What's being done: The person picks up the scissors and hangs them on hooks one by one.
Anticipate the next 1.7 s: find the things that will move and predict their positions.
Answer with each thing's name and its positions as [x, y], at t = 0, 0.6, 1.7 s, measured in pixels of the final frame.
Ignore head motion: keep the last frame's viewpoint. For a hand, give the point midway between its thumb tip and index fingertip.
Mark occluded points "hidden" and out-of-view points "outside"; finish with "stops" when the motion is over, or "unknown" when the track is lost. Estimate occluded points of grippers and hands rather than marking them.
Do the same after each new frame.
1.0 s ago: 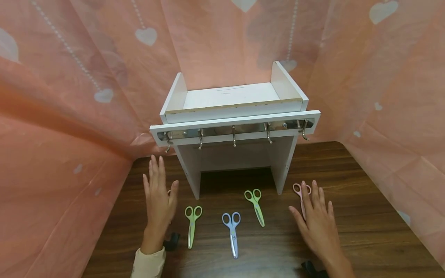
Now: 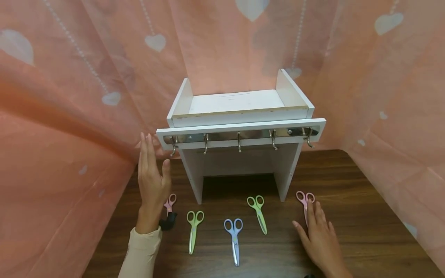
left hand: [163, 147] [164, 133] [168, 129]
right hand: [306, 210] [303, 219] [303, 219]

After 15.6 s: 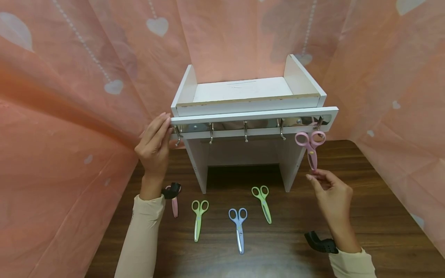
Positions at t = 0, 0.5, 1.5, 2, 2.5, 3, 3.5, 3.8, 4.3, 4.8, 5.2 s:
right hand: [315, 174] [311, 179] [300, 189] [297, 191] [293, 194] [290, 198] [285, 199] [281, 202] [278, 206] [274, 212] [272, 214]

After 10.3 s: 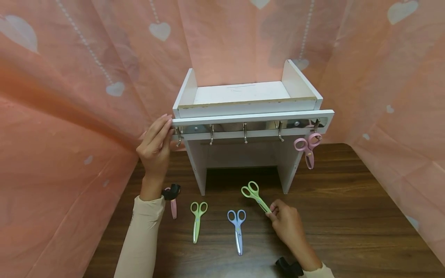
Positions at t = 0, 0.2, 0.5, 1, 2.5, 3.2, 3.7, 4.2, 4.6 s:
light green scissors: [257, 198] [258, 197] [259, 196] [260, 193] [267, 184] [274, 179] [275, 172] [278, 167] [279, 163]
right hand: [273, 213] [273, 212] [274, 211] [276, 209] [282, 202] [286, 195] [288, 190] [290, 184] [291, 180]

